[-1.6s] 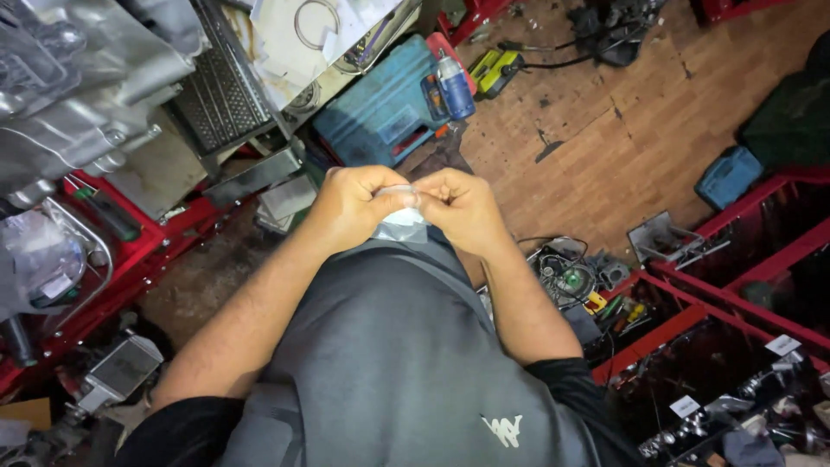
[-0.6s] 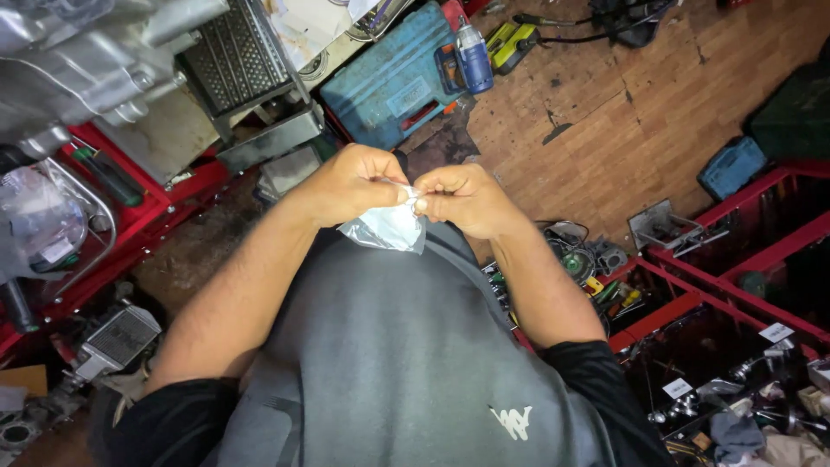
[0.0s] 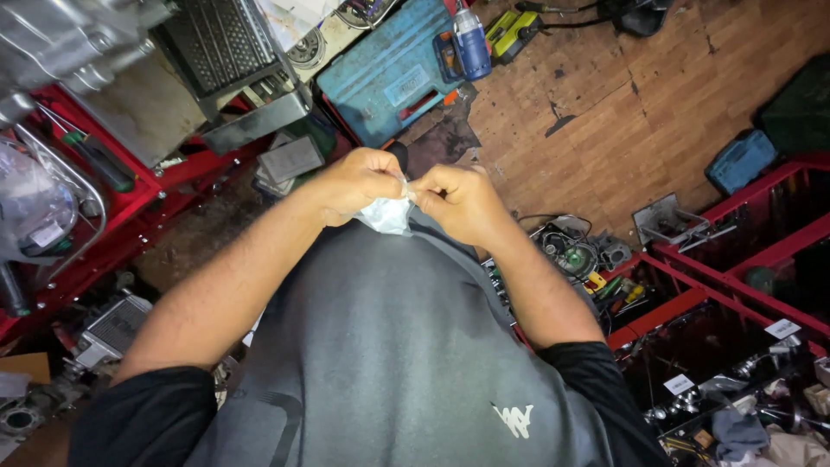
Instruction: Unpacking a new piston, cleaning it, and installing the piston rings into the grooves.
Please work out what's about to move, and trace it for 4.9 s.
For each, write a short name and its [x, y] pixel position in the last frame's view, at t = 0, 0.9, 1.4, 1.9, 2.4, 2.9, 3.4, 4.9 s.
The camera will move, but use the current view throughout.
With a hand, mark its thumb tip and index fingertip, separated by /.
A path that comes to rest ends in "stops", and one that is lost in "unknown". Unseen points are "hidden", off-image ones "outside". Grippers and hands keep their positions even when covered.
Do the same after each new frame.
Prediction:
small clear plastic bag with white label: [388, 211] [374, 271] [341, 326] [387, 228] [464, 167] [433, 168] [450, 87] [474, 94]
left hand: [403, 192]/[402, 189] [366, 251]/[368, 258] [331, 315]/[336, 308] [373, 227]/[382, 222] [451, 135]/[455, 138] [427, 138]/[436, 141] [440, 128]/[436, 133] [468, 85]/[469, 67]
right hand: [414, 194]/[410, 187] [391, 247]/[390, 237] [362, 291]/[363, 283] [399, 205]/[396, 197] [460, 125]/[453, 120] [436, 139]/[433, 134] [489, 82]/[483, 79] [510, 79]/[508, 75]

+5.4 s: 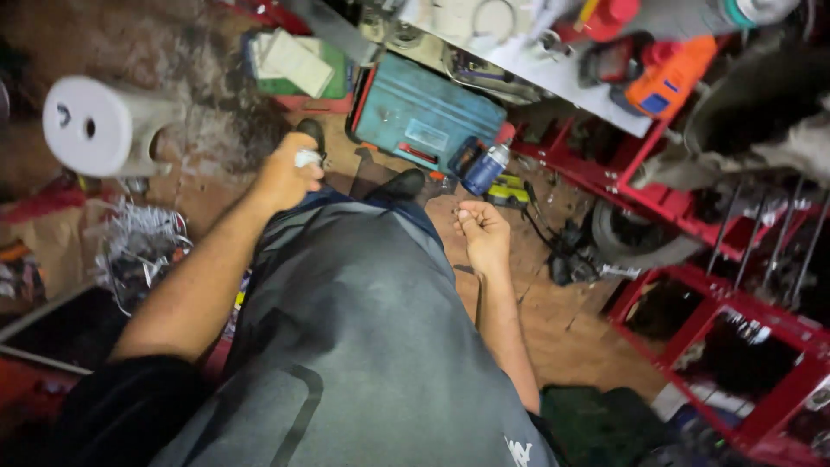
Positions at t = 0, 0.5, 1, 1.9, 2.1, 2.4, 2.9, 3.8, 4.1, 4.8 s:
small clear plastic bag with white label: [307, 160] [254, 168] hidden hidden hidden hidden hidden hidden hidden hidden
small thin wire circlip: [472, 213] hidden hidden [241, 110] [217, 112] [207, 96] [228, 84] hidden hidden hidden
left hand: [320, 168]/[316, 151] [251, 151]/[255, 145] [159, 68]/[150, 27] outside outside outside unknown
right hand: [463, 213]/[462, 205] [407, 198]/[406, 191] [319, 197]/[317, 194] [235, 116]/[237, 110] [209, 114]/[210, 106] [200, 100]/[201, 95] [210, 96]/[226, 77] outside outside [22, 17]/outside

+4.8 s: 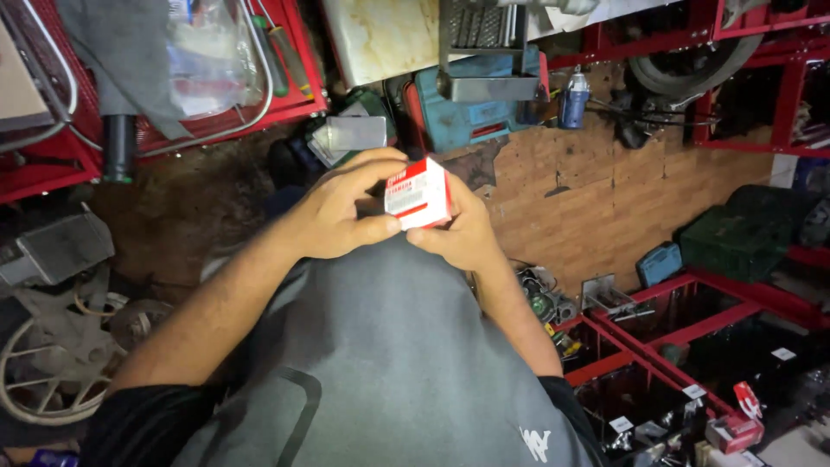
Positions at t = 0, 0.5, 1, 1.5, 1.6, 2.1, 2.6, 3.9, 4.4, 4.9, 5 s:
red and white cardboard piston box: [418, 195] [424, 216] [435, 265] [406, 338] [401, 343] [447, 345] [580, 317] [549, 303] [525, 289] [496, 265] [489, 252]
left hand: [399, 224]/[410, 168] [401, 237]/[423, 178] [420, 287]/[422, 238] [390, 357]/[398, 294] [387, 367]/[401, 310] [409, 323]/[432, 298] [561, 264]/[582, 269] [557, 313]/[539, 270] [512, 276]/[514, 284] [496, 257]/[492, 255] [487, 245]/[482, 249]
right hand: [400, 233]/[416, 173] [425, 248]/[439, 217] [444, 286]/[451, 260] [412, 368]/[420, 328] [405, 376]/[417, 338] [475, 376]/[465, 360] [593, 339]/[620, 314] [536, 318]/[565, 286] [528, 305]/[551, 276] [504, 276]/[514, 252] [497, 260]/[506, 238]

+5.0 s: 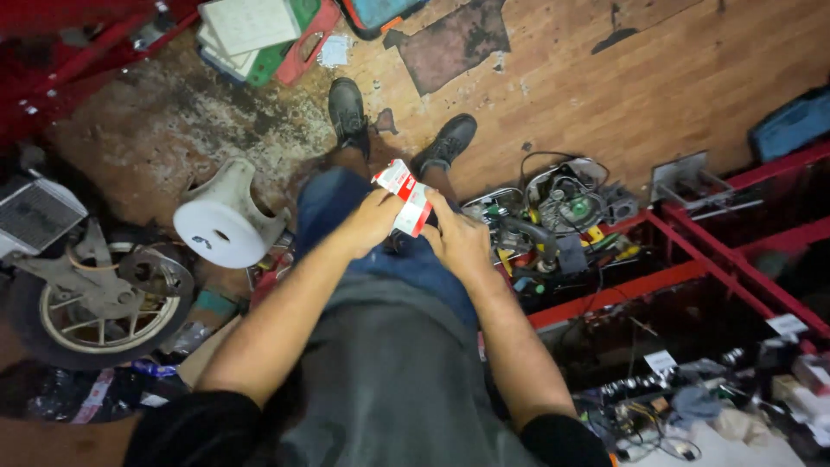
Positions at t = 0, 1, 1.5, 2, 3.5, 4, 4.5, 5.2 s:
red and white cardboard piston box: [411, 209] [402, 153] [417, 161] [414, 157] outside outside hidden hidden
silver metal piston: hidden [374, 129] [351, 81] [366, 94] [723, 67] outside [768, 91] outside
left hand: [412, 197]/[416, 197] [374, 121]/[372, 131] [352, 67]/[344, 69] [364, 98]/[363, 102] [731, 34]/[730, 36] [700, 9]/outside [773, 66]/[740, 74] outside
right hand: [416, 226]/[427, 190] [414, 161]/[423, 170] [429, 163]/[438, 169] [426, 162]/[428, 167] outside outside outside outside

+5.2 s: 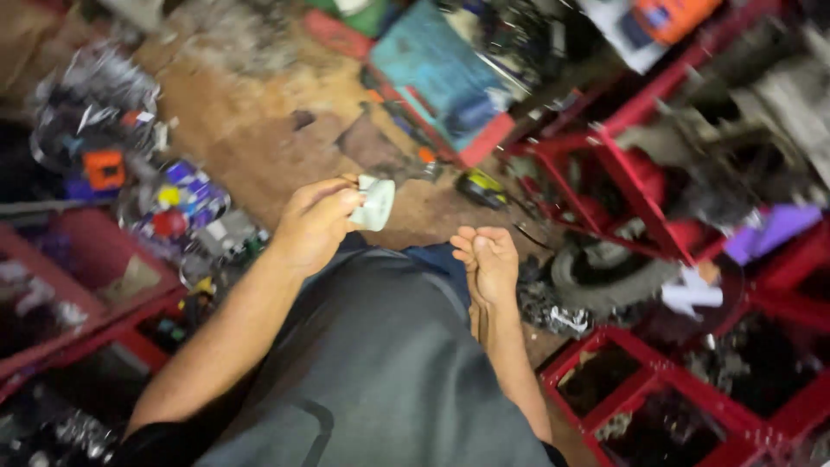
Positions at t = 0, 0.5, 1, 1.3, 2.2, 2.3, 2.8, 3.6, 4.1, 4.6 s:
silver metal piston: [372, 204] [160, 149] outside outside outside outside outside outside outside outside
small thin wire circlip: hidden [274, 140] hidden hidden hidden hidden hidden hidden hidden outside
left hand: [361, 197]/[364, 199] [128, 126]/[145, 137] outside outside outside outside outside outside outside outside
right hand: [479, 242]/[481, 234] [281, 169]/[282, 152] outside outside outside outside outside outside outside outside

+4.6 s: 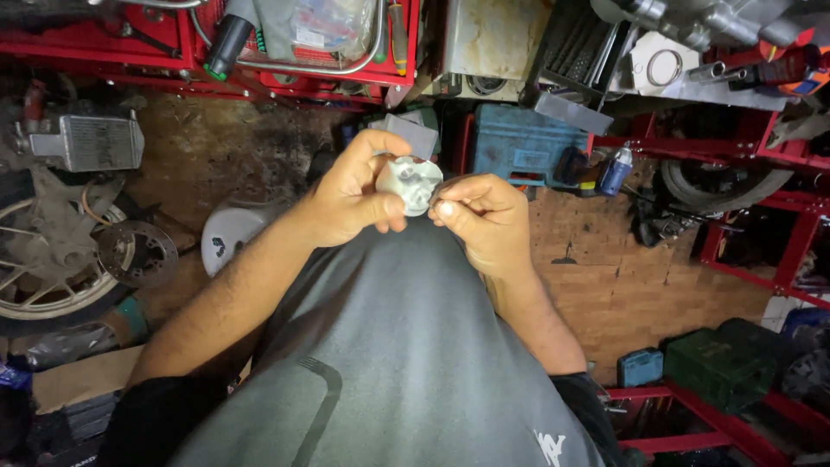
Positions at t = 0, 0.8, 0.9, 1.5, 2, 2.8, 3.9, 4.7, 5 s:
silver metal piston: [409, 185] [417, 192] [421, 196] [426, 195] [426, 200] [436, 198] [433, 204] [433, 196] [437, 197]
small thin wire circlip: [433, 206] [428, 216] [426, 215] [434, 216] [438, 213] [445, 207] [457, 212] [445, 207] [446, 208]
left hand: [403, 203]/[412, 149] [418, 221]/[431, 161] [417, 222]/[432, 156] [419, 216]/[436, 166] [428, 229]/[434, 166] [438, 222]/[447, 173] [434, 228]/[446, 173] [434, 223]/[436, 160] [439, 224]/[440, 162]
right hand: [436, 206]/[444, 196] [429, 224]/[448, 203] [427, 224]/[446, 202] [443, 217]/[442, 224] [456, 225]/[446, 228] [452, 210]/[457, 213] [463, 215]/[463, 211] [453, 212]/[457, 217] [461, 213]/[466, 219]

